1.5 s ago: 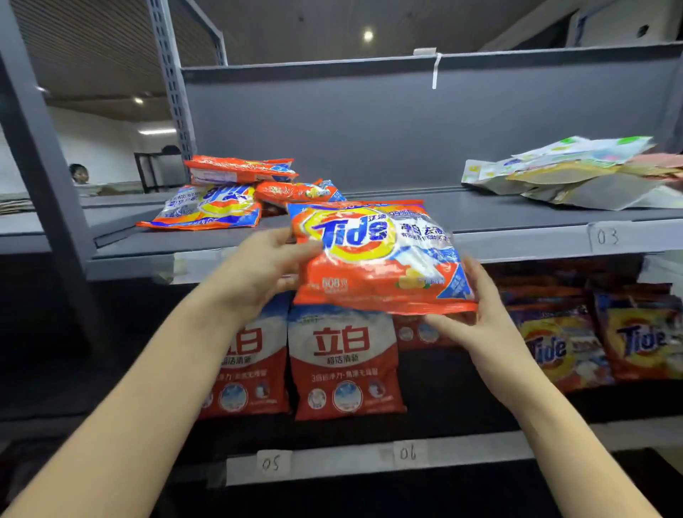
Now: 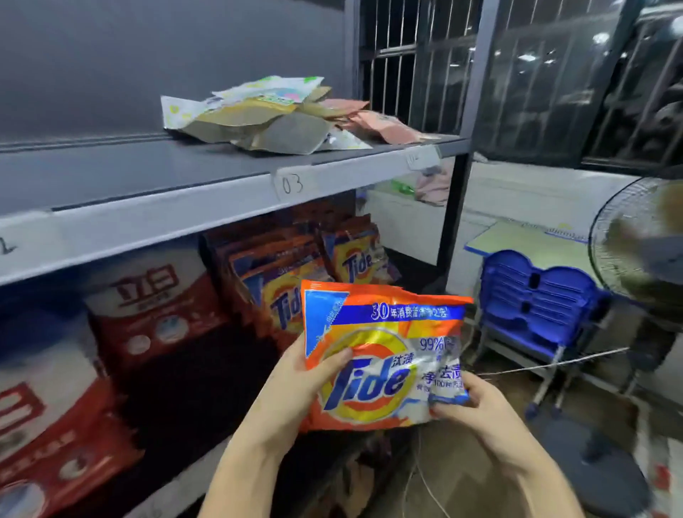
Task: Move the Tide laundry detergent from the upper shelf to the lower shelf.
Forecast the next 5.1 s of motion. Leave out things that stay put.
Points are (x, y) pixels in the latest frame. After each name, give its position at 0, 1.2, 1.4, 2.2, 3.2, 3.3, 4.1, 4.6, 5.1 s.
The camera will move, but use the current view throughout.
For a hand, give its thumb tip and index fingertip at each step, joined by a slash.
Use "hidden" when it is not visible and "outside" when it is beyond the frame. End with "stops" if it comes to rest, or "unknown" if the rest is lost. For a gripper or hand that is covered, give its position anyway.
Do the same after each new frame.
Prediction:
orange Tide detergent bag: (382, 356) (370, 269) (369, 267) (375, 266) stops
left hand: (363, 349)/(355, 331) (350, 255)/(329, 258) (350, 250)/(329, 257) (358, 333)/(351, 319) outside outside outside unknown
right hand: (430, 421)/(421, 382) (387, 262)/(385, 264) (383, 260)/(381, 261) (379, 305)/(365, 291) outside outside outside outside unknown

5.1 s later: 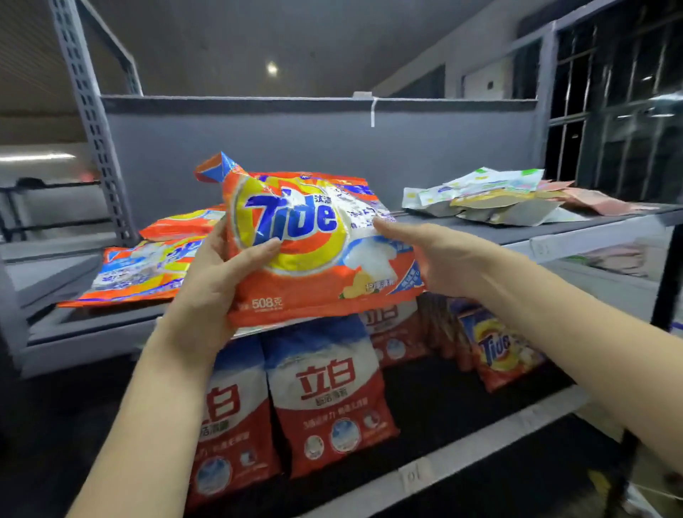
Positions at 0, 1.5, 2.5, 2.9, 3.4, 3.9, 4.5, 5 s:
orange Tide detergent bag: (318, 246) (526, 345) (539, 346) stops
orange Tide detergent bag: (141, 271) (141, 271) (141, 271) (141, 271) (141, 271) (182, 266) (183, 253) (265, 348)
left hand: (282, 244)/(278, 211) (486, 328)/(474, 329) (497, 433)/(490, 424) (421, 341)/(397, 340) (176, 245)/(159, 249) (144, 259)/(110, 270) (108, 210)/(93, 201) (174, 305)/(141, 268)
right hand: (372, 229)/(351, 243) (543, 344)/(545, 339) (522, 425)/(504, 400) (469, 323)/(442, 302) (259, 255)/(273, 271) (214, 252)/(240, 250) (232, 242)/(239, 247) (322, 285)/(302, 284)

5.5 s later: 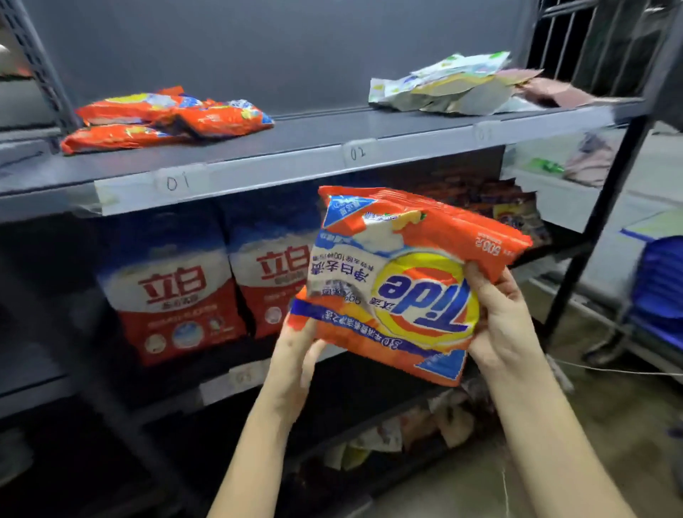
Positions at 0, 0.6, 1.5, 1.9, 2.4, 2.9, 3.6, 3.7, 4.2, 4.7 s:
orange Tide detergent bag: (400, 280) (505, 338) (360, 445) (291, 409) (247, 357) (246, 356) hidden hidden hidden hidden
left hand: (323, 312)/(321, 287) (506, 368)/(489, 346) (353, 437)/(348, 423) (265, 410)/(260, 404) (225, 359)/(221, 356) (233, 366)/(220, 367) (353, 397)/(351, 388) (368, 381)/(366, 370) (287, 194)/(278, 187) (170, 122)/(170, 137)
right hand: (471, 267)/(462, 251) (573, 362)/(554, 355) (378, 443)/(371, 436) (301, 417)/(300, 407) (261, 362)/(261, 353) (268, 355)/(273, 350) (369, 405)/(363, 389) (384, 392)/(374, 374) (342, 158)/(330, 138) (267, 116)/(267, 113)

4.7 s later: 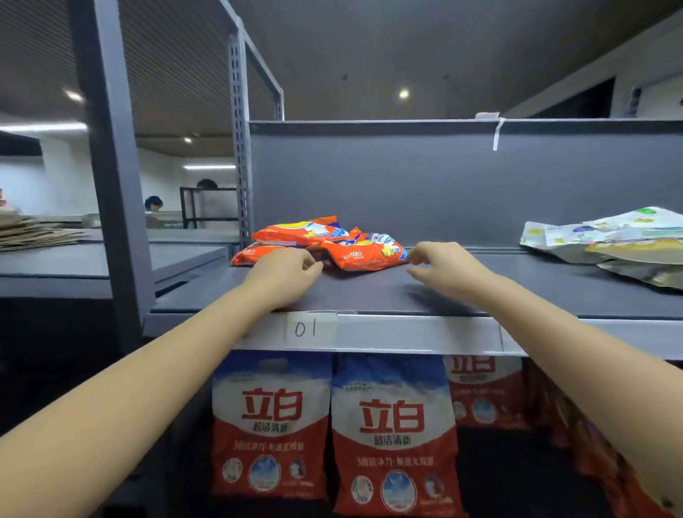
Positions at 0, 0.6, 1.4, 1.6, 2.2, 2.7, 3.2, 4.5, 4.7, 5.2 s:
orange Tide detergent bag: (365, 252) (367, 255) (376, 230) (366, 229) (391, 231) (393, 485) outside outside outside hidden
left hand: (318, 261)/(313, 271) (332, 245)/(328, 248) (352, 215)/(355, 213) (336, 206)/(336, 207) (341, 198)/(346, 196) (337, 446)/(342, 432) outside outside outside outside
right hand: (410, 264)/(410, 259) (397, 241)/(405, 255) (401, 252)/(384, 239) (399, 267)/(383, 257) (442, 293)/(422, 267) outside outside outside outside outside

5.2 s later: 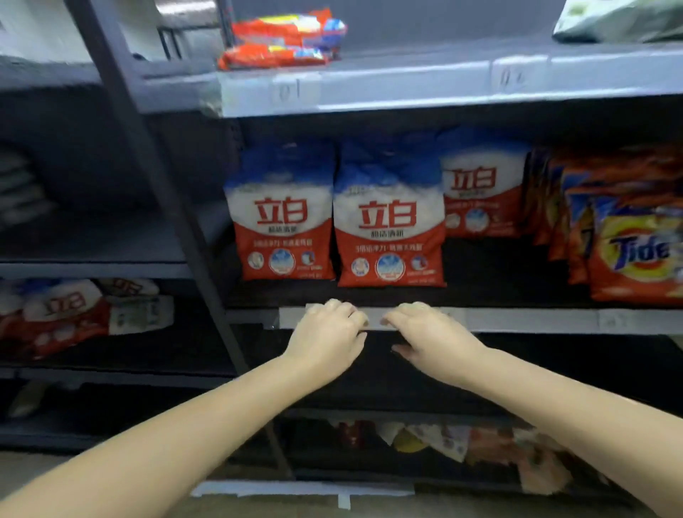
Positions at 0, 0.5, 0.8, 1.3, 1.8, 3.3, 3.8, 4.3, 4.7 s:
orange Tide detergent bag: (290, 29) (290, 29) (290, 29) (285, 23) outside outside outside (393, 229) (356, 408)
orange Tide detergent bag: (272, 56) (272, 56) (272, 56) (272, 56) (283, 30) (313, 46) stops
left hand: (367, 326)/(368, 312) (277, 20)/(274, 16) outside/(243, 7) (265, 12)/(252, 39) outside outside outside (338, 181)/(341, 178) (331, 379)/(332, 380)
right hand: (389, 340)/(377, 314) (380, 27)/(373, 4) (338, 21)/(352, 30) (299, 42)/(308, 48) (326, 33)/(332, 32) outside outside (442, 255)/(436, 229) (383, 423)/(383, 406)

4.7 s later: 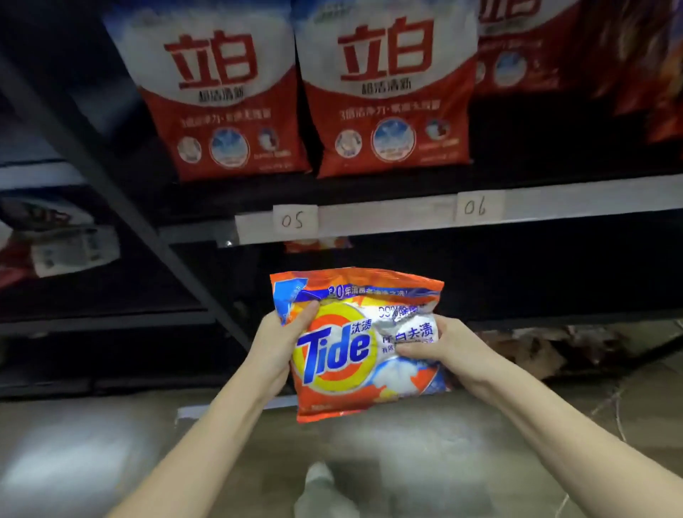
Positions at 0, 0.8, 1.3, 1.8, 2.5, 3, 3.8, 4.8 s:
orange Tide detergent bag: hidden (306, 253) (245, 262) stops
orange Tide detergent bag: outside outside outside outside outside outside hidden (371, 337)
left hand: (321, 306)/(323, 306) (290, 222)/(279, 217) (330, 306)/(326, 288) (427, 221)/(419, 191) outside outside unknown
right hand: (395, 353)/(392, 331) (333, 243)/(337, 234) (360, 312)/(358, 293) (478, 230)/(465, 187) outside outside unknown

